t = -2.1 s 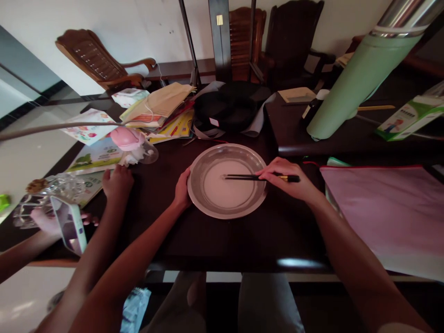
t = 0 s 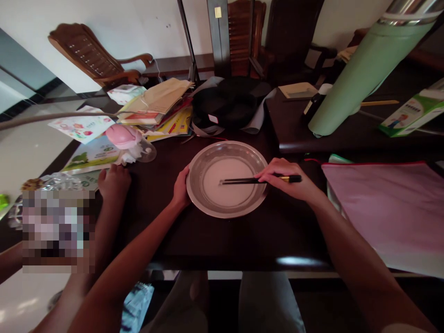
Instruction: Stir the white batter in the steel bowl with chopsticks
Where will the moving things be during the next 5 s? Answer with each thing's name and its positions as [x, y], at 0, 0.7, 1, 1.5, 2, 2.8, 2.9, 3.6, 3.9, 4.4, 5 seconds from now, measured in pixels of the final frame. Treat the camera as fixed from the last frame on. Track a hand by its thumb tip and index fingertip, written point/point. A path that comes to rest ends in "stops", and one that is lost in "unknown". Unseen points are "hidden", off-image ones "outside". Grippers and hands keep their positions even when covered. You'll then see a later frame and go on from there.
pair of black chopsticks with gold bands: [262, 180] [295, 172] [273, 172] [286, 169] [294, 174] [289, 173] [277, 182] [287, 175] [267, 174] [286, 173] [268, 183]
right hand: [267, 175]/[265, 181] [289, 158]/[285, 174] [275, 167]/[272, 176] [283, 161]/[278, 173] [286, 160]/[282, 176] [282, 162]/[278, 176] [276, 170]/[273, 183] [283, 161]/[279, 177] [272, 170]/[267, 178] [281, 164]/[278, 177] [271, 175]/[267, 183]

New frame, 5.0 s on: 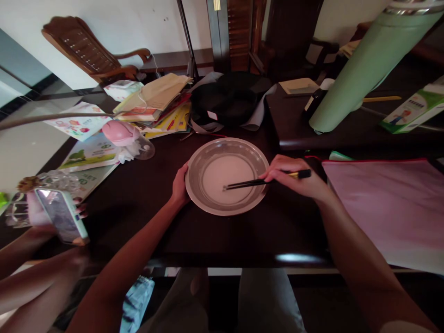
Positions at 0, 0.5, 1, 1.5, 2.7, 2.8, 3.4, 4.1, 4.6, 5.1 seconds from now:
pair of black chopsticks with gold bands: [267, 180] [257, 179] [263, 171] [275, 167] [259, 177] [272, 168] [295, 174] [273, 168] [284, 166] [296, 169]
right hand: [270, 172]/[267, 181] [265, 175]/[261, 180] [268, 170]/[265, 176] [275, 164]/[272, 172] [267, 173]/[263, 179] [274, 165]/[270, 173] [286, 160]/[282, 176] [275, 165]/[271, 173] [282, 161]/[278, 171] [288, 157]/[285, 172]

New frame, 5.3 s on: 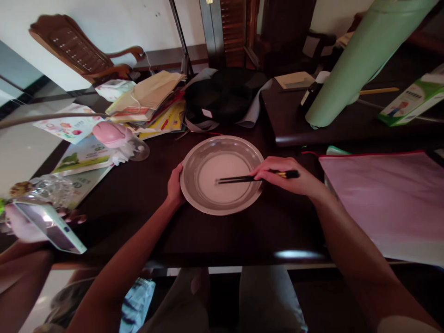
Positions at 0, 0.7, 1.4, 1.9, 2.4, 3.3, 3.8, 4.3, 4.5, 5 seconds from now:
pair of black chopsticks with gold bands: [257, 178] [289, 166] [264, 168] [280, 162] [290, 166] [288, 168] [280, 174] [262, 178] [277, 164] [288, 170]
right hand: [265, 172]/[261, 179] [279, 158]/[276, 170] [268, 165]/[264, 171] [276, 159]/[272, 167] [280, 158]/[277, 169] [279, 157]/[277, 170] [274, 164]/[272, 175] [265, 172]/[263, 178] [274, 161]/[270, 169] [277, 159]/[275, 172]

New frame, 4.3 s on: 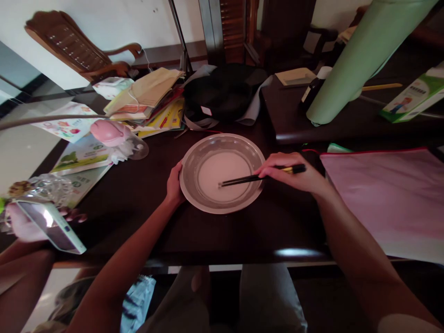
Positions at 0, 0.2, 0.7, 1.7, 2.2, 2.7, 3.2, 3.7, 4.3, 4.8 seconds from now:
pair of black chopsticks with gold bands: [262, 177] [277, 162] [289, 168] [257, 175] [260, 168] [281, 162] [292, 165] [277, 175] [261, 169] [281, 162]
right hand: [265, 170]/[263, 177] [274, 158]/[270, 167] [278, 157]/[276, 170] [264, 171]/[260, 177] [265, 169]/[261, 172] [275, 158]/[273, 168] [281, 154]/[278, 168] [272, 166]/[270, 176] [265, 168]/[262, 173] [276, 156]/[273, 166]

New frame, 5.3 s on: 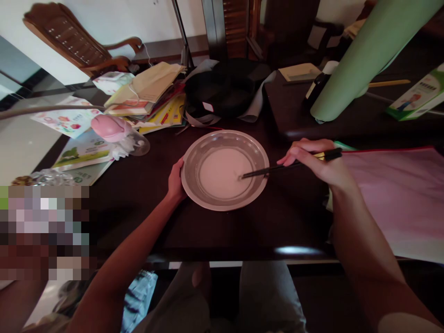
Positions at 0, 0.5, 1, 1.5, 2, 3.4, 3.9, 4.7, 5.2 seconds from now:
pair of black chopsticks with gold bands: [291, 165] [273, 173] [256, 172] [261, 164] [276, 158] [276, 174] [257, 175] [266, 177] [253, 174]
right hand: [279, 154]/[277, 168] [271, 164]/[269, 174] [263, 170]/[259, 174] [266, 164]/[262, 168] [273, 156]/[269, 164] [272, 163]/[269, 175] [263, 171]/[261, 177] [266, 170]/[264, 178] [260, 172]/[258, 177]

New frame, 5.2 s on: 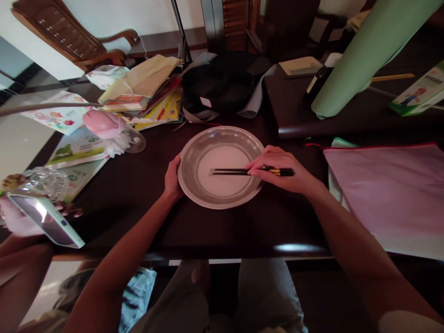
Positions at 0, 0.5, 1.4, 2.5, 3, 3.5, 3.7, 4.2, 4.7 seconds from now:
pair of black chopsticks with gold bands: [253, 172] [265, 161] [278, 158] [259, 174] [258, 165] [284, 159] [262, 174] [256, 167] [274, 158]
right hand: [259, 170]/[258, 175] [268, 160]/[265, 167] [274, 155]/[269, 163] [262, 170]/[259, 176] [263, 165]/[261, 170] [276, 153]/[272, 166] [264, 167]/[261, 174] [263, 166]/[260, 171] [272, 156]/[268, 165]

